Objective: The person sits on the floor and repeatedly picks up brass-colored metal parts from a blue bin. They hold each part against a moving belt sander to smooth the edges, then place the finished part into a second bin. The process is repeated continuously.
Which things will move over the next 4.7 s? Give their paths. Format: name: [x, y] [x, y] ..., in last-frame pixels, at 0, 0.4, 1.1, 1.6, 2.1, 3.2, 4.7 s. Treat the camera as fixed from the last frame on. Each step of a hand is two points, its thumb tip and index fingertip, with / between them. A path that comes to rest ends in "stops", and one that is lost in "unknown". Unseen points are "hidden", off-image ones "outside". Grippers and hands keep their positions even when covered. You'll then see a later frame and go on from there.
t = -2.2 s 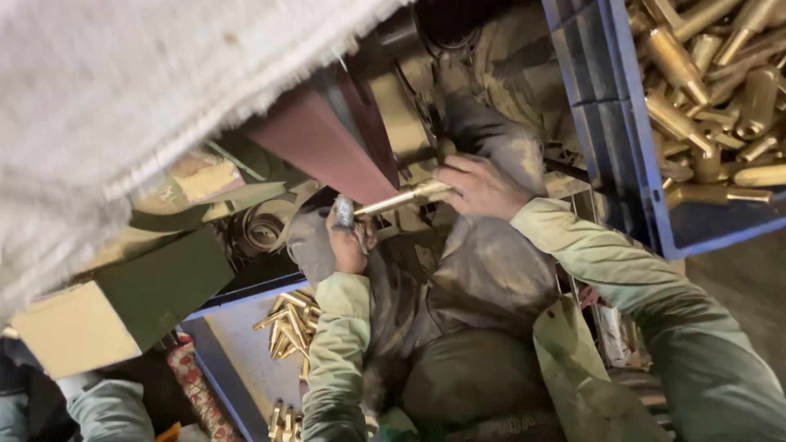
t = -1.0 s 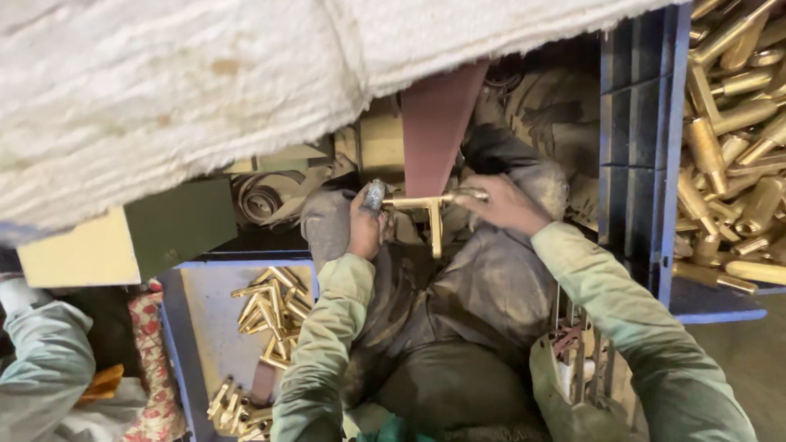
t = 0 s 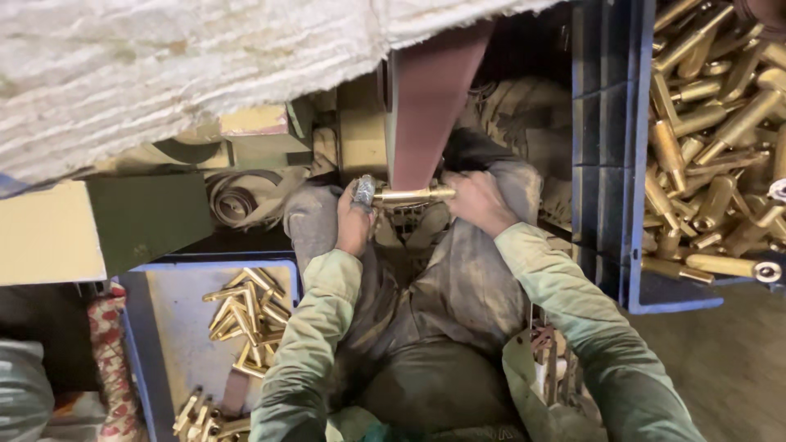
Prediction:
brass tap body with side spout: [404, 195] [396, 198] [406, 200] [408, 199] [413, 197] [403, 222] [415, 204]
short metal holder rod: [445, 193] [431, 191] [442, 199] [442, 195] [454, 194] [454, 226] [460, 206]
left hand: [363, 200]/[365, 178] [352, 198]/[358, 183] [369, 199]/[374, 191] [365, 203]/[364, 183] [371, 206]/[371, 182] [357, 205]/[369, 202] [372, 187]/[383, 197]
right hand: [446, 194]/[445, 184] [442, 190]/[441, 186] [455, 200]/[447, 187] [453, 196]/[450, 186] [457, 198]/[445, 185] [439, 229]/[443, 230] [450, 209]/[451, 215]

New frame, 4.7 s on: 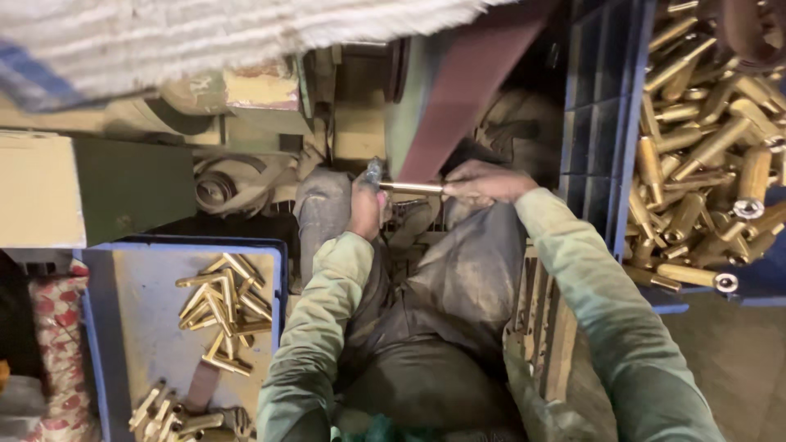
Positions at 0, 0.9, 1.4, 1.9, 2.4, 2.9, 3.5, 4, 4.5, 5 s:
brass tap body with side spout: [414, 187] [414, 181] [460, 194] [367, 224] [261, 270] hidden hidden hidden hidden hidden
brass tap body with side spout: hidden hidden hidden hidden hidden [643, 158] [382, 234] [375, 245] [388, 259] [413, 242]
short metal holder rod: [457, 189] [456, 183] [491, 217] [421, 232] [630, 171] [662, 190] [466, 248] [433, 261] [422, 270] [455, 259]
left hand: [373, 168]/[384, 179] [376, 177]/[382, 166] [416, 198]/[423, 191] [387, 266]/[389, 260] [266, 249]/[280, 252] [354, 213]/[358, 190] [382, 238]/[397, 233] [385, 251]/[380, 235] [398, 265]/[385, 239] [383, 231]/[387, 219]
right hand: [448, 191]/[448, 199] [448, 190]/[445, 172] [482, 239]/[479, 231] [425, 239]/[430, 213] [624, 175]/[638, 156] [654, 199]/[661, 180] [479, 263]/[468, 234] [440, 273]/[440, 252] [426, 279]/[427, 255] [443, 272]/[454, 263]

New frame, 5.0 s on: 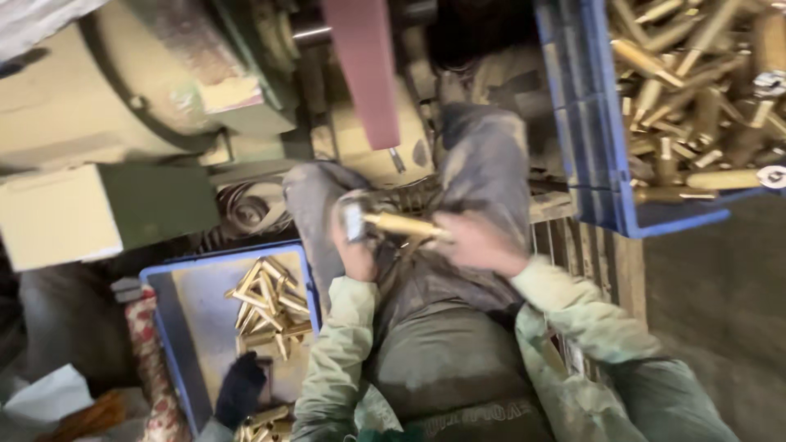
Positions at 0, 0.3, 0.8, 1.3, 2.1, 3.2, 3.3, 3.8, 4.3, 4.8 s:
brass tap body with side spout: [395, 223] [410, 194] [401, 178] [390, 175] [392, 179] [398, 175] [396, 173] [403, 178] [406, 173] [410, 166]
short metal holder rod: [440, 233] [474, 185] [451, 165] [436, 166] [445, 168] [448, 162] [446, 164] [452, 173] [454, 166] [460, 155]
left hand: [362, 217]/[366, 204] [364, 189]/[374, 182] [360, 180]/[362, 164] [346, 176]/[349, 165] [350, 177]/[360, 176] [352, 179]/[356, 163] [350, 179]/[353, 163] [352, 176]/[362, 168] [363, 171]/[373, 169] [364, 172]/[372, 164]
right hand: [429, 249]/[440, 237] [468, 198]/[468, 178] [450, 164]/[457, 153] [432, 166]/[437, 160] [442, 178]/[445, 157] [441, 172]/[441, 161] [441, 175]/[441, 159] [459, 184]/[456, 160] [462, 173]/[459, 152] [457, 166]/[460, 153]

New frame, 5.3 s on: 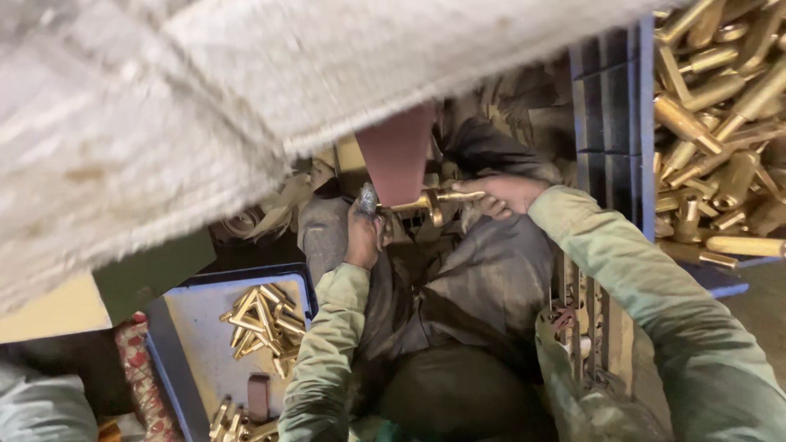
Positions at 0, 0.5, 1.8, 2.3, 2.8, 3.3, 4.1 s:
brass tap body with side spout: [414, 201] [399, 209] [399, 201] [407, 214] [398, 211] [399, 212] [403, 202]
short metal holder rod: [462, 195] [446, 206] [445, 199] [453, 207] [442, 210] [443, 206] [440, 196]
left hand: [372, 207]/[379, 196] [351, 213]/[354, 196] [352, 212]/[349, 190] [363, 210]/[371, 204] [349, 213]/[348, 195] [357, 205]/[362, 196] [360, 208]/[366, 190]
right hand: [456, 188]/[469, 203] [455, 213]/[453, 193] [460, 204]/[455, 186] [448, 202]/[453, 216] [455, 216]/[450, 197] [439, 199]/[446, 213] [441, 201]/[440, 189]

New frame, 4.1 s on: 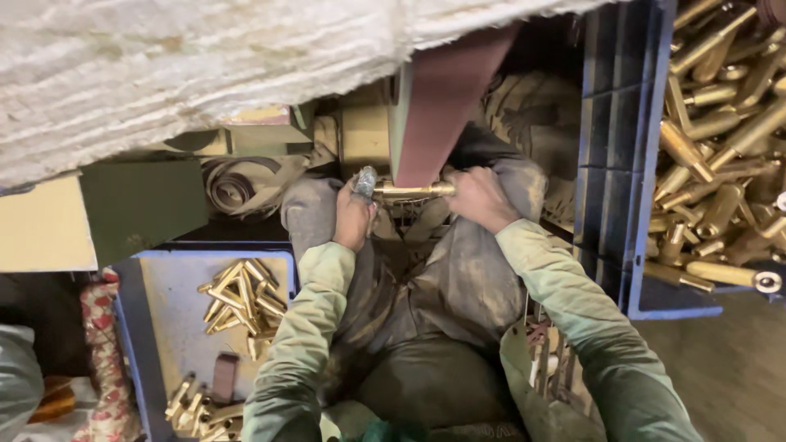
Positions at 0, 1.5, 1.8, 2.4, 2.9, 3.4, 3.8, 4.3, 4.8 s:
brass tap body with side spout: [407, 190] [397, 198] [397, 200] [414, 193] [392, 199] [412, 194] [413, 193] [414, 195] [409, 201]
short metal holder rod: [445, 189] [440, 196] [441, 196] [460, 188] [451, 203] [443, 202] [441, 199] [448, 198] [466, 208]
left hand: [363, 192]/[370, 174] [361, 192]/[367, 183] [361, 195]/[367, 180] [373, 201]/[376, 196] [352, 193]/[362, 190] [371, 171]/[379, 193] [371, 172]/[380, 181] [371, 187]/[377, 178] [365, 188]/[375, 206]
right hand: [446, 194]/[445, 182] [450, 198]/[449, 186] [452, 199]/[442, 183] [457, 202]/[445, 181] [435, 210]/[442, 219] [456, 215]/[445, 193] [448, 206]/[444, 188] [440, 209]/[438, 181] [441, 204]/[449, 218]

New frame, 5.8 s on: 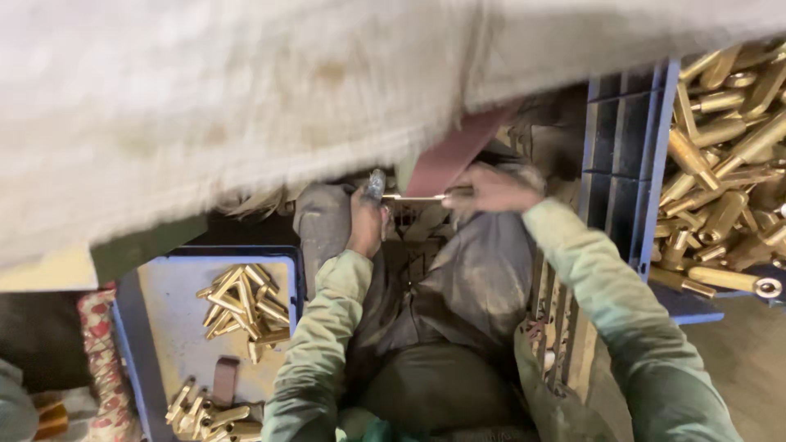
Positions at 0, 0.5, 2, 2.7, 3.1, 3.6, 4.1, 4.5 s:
brass tap body with side spout: [415, 196] [395, 245] [197, 312] stops
brass tap body with side spout: [691, 157] [691, 157] [430, 305] [362, 271] [366, 263] [370, 275] [386, 273] [370, 284]
short metal holder rod: [457, 195] [440, 267] [466, 291] [414, 281] [422, 278] [418, 285] [429, 291] hidden
left hand: [373, 190]/[384, 195] [403, 289]/[410, 261] [395, 255]/[413, 254] [357, 260]/[379, 258] [364, 264]/[376, 258] [351, 266]/[366, 256] [386, 272]/[383, 254] [379, 263]/[377, 244]
right hand: [445, 203]/[442, 193] [429, 287]/[424, 265] [483, 286]/[463, 266] [426, 293]/[418, 277] [435, 280]/[420, 274] [424, 293]/[418, 273] [416, 295]/[423, 281] [390, 313]/[398, 292]

